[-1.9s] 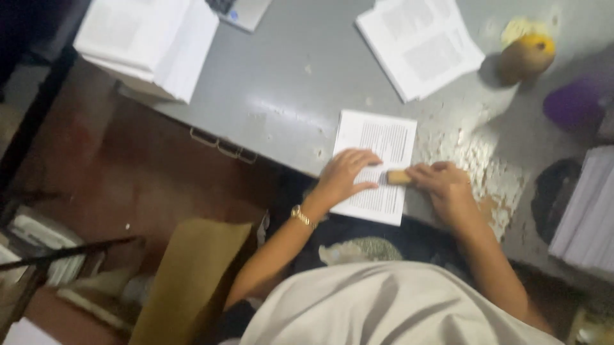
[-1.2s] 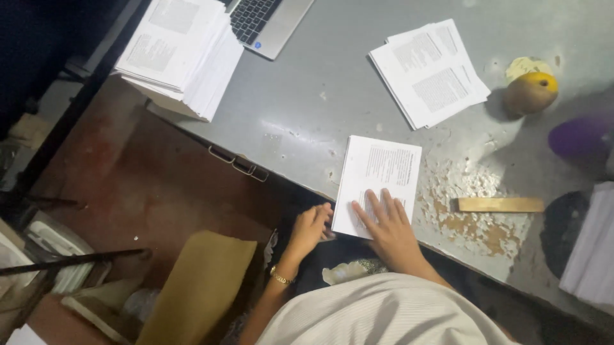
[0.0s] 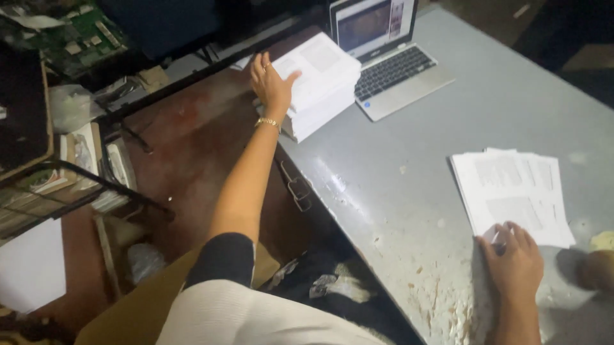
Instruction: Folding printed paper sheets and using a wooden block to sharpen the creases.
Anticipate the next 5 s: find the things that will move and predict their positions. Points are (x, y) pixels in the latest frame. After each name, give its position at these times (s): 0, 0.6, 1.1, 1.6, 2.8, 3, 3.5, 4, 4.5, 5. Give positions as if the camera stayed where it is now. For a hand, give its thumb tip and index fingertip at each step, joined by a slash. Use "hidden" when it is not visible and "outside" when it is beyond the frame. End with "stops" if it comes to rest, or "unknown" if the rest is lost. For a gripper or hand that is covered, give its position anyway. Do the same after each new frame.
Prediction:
folded printed sheet with black picture: (309, 65) (311, 64) (384, 230) (412, 233) (397, 247) (394, 246) (395, 246) (422, 262) (417, 258) (404, 263)
left hand: (298, 72)/(267, 54) (287, 79)/(283, 66) (322, 191)/(320, 186) (358, 261)/(363, 267) (353, 248)/(348, 242) (350, 241)/(350, 244) (353, 248)/(351, 239) (413, 289)/(422, 264) (425, 295)/(428, 254) (357, 262)/(345, 245)
right hand: (480, 236)/(498, 229) (480, 240)/(494, 232) (537, 257)/(492, 226) (492, 267)/(484, 261) (379, 300)/(395, 275) (386, 300)/(396, 276) (402, 301)/(407, 276) (435, 311)/(485, 313) (419, 302)/(432, 297) (427, 303)/(421, 316)

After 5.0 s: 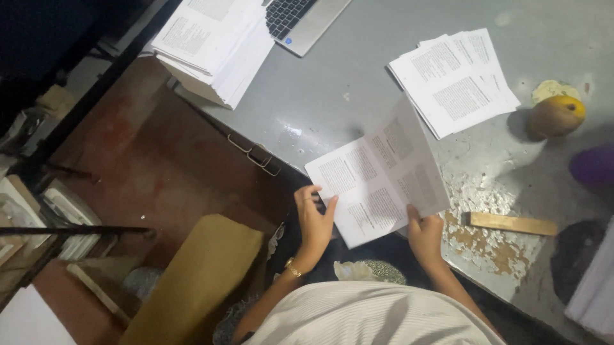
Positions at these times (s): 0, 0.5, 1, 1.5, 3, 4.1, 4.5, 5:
folded printed sheet with black picture: (379, 182) (355, 192) (359, 192) (363, 196) (372, 150) (372, 155) (370, 154) (376, 150)
left hand: (336, 200)/(319, 190) (331, 191)/(330, 190) (339, 198)/(331, 191) (335, 205)/(329, 197) (346, 147)/(335, 140) (339, 151)/(332, 139) (343, 157)/(334, 143) (343, 144)/(335, 142)
right hand: (411, 208)/(411, 221) (392, 213)/(379, 193) (396, 204)/(406, 185) (398, 205)/(402, 199) (404, 153)/(408, 153) (405, 159)/(409, 157) (403, 158)/(408, 156) (406, 153)/(408, 151)

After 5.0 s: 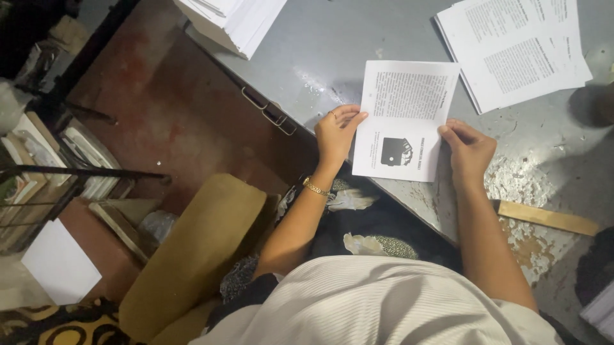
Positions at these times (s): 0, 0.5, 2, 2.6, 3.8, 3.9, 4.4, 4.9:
wooden block: (548, 218) (548, 218) (548, 218) (548, 218) (480, 193) (482, 178) (480, 185) (482, 193)
folded printed sheet with black picture: (405, 121) (407, 122) (399, 133) (401, 134) (409, 150) stops
left hand: (368, 111)/(360, 108) (373, 123)/(364, 115) (368, 124)/(363, 117) (387, 133)/(393, 127) (431, 196)/(439, 159) (429, 197)/(436, 157) (424, 175)/(438, 155) (419, 176)/(439, 157)
right hand: (438, 128)/(442, 126) (445, 129)/(449, 127) (440, 143)/(446, 141) (438, 145)/(444, 145) (457, 189)/(452, 175) (465, 174)/(453, 160) (461, 181)/(451, 177) (459, 189)/(449, 174)

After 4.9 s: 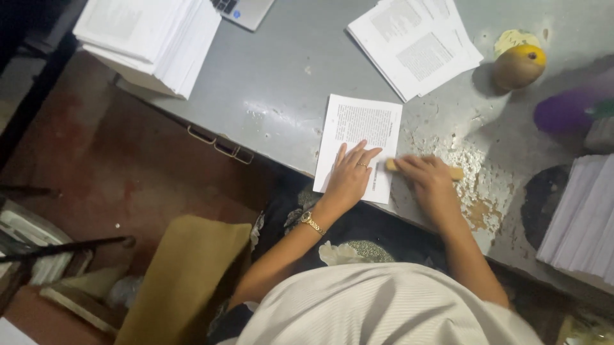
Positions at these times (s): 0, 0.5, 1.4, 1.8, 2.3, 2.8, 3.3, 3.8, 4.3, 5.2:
wooden block: (425, 170) (472, 156) (471, 161) stops
folded printed sheet with black picture: (358, 149) (362, 154) (409, 69) stops
folded printed text sheet: (125, 19) (125, 19) (125, 19) (125, 19) outside (187, 51) (345, 176) (328, 172) (334, 177) (340, 155)
left hand: (370, 169)/(381, 147) (362, 196)/(355, 146) (237, 168)/(238, 153) (110, 31)/(104, 19) (135, 17)/(77, 13) (172, 100)/(179, 112) (287, 172)/(281, 162) (297, 146)/(281, 126) (299, 170)/(284, 156) (357, 172)/(343, 143)
right hand: (406, 171)/(394, 160) (459, 156)/(454, 135) (434, 54)/(457, 21) (382, 93)/(390, 68) (382, 92)/(390, 70) (379, 96)/(394, 71) (396, 138)/(395, 129) (362, 209)/(357, 168) (372, 225)/(357, 180) (387, 176)/(390, 172)

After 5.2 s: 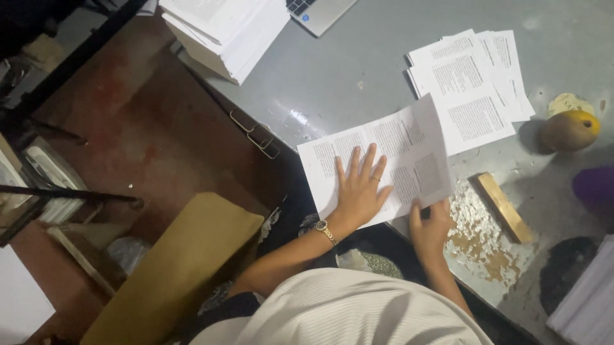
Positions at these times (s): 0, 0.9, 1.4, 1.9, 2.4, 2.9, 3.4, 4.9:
folded printed text sheet: (379, 168) (353, 181) (361, 179) (368, 187) (369, 193) (372, 198) (372, 203) (386, 151)
left hand: (391, 188)/(384, 157) (320, 173)/(325, 175) (335, 181)/(329, 178) (317, 193)/(316, 191) (314, 198)/(314, 196) (323, 200)/(319, 202) (327, 201)/(326, 194) (355, 141)/(345, 137)
right hand: (417, 200)/(421, 196) (372, 203)/(359, 185) (404, 192)/(415, 173) (408, 201)/(413, 194) (402, 219)/(421, 199) (418, 224)/(416, 215) (422, 230)/(422, 217) (418, 153)/(421, 150)

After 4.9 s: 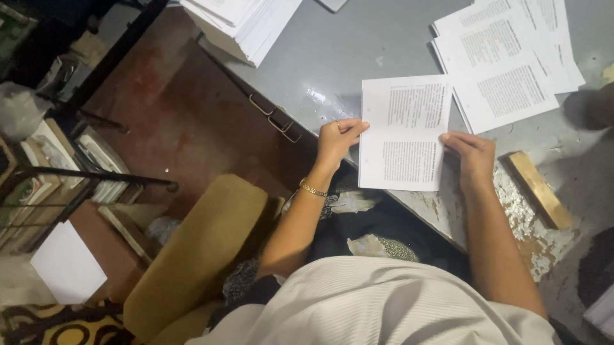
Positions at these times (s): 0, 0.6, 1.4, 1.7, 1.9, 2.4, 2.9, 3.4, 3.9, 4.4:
wooden block: (540, 190) (540, 190) (536, 195) (464, 143) (457, 187) (461, 145) (456, 163) (543, 206) (543, 206) hidden
folded printed text sheet: (403, 133) (397, 139) (397, 139) (398, 141) (395, 141) (394, 152) (394, 156) (387, 154) (484, 80) (492, 83)
left hand: (370, 123)/(361, 119) (367, 129)/(350, 111) (407, 156)/(412, 148) (408, 158)/(413, 138) (405, 158)/(411, 135) (402, 169)/(408, 146) (402, 172)/(408, 148) (354, 190)/(386, 165) (473, 135)/(483, 91) outside
right hand: (440, 135)/(443, 131) (433, 145)/(438, 141) (513, 186)/(516, 170) (445, 141)/(433, 135) (439, 189)/(419, 186) (442, 137)/(426, 132) (433, 161)/(420, 155) (560, 155)/(554, 134) (519, 152)/(558, 126) (465, 139)/(476, 127)

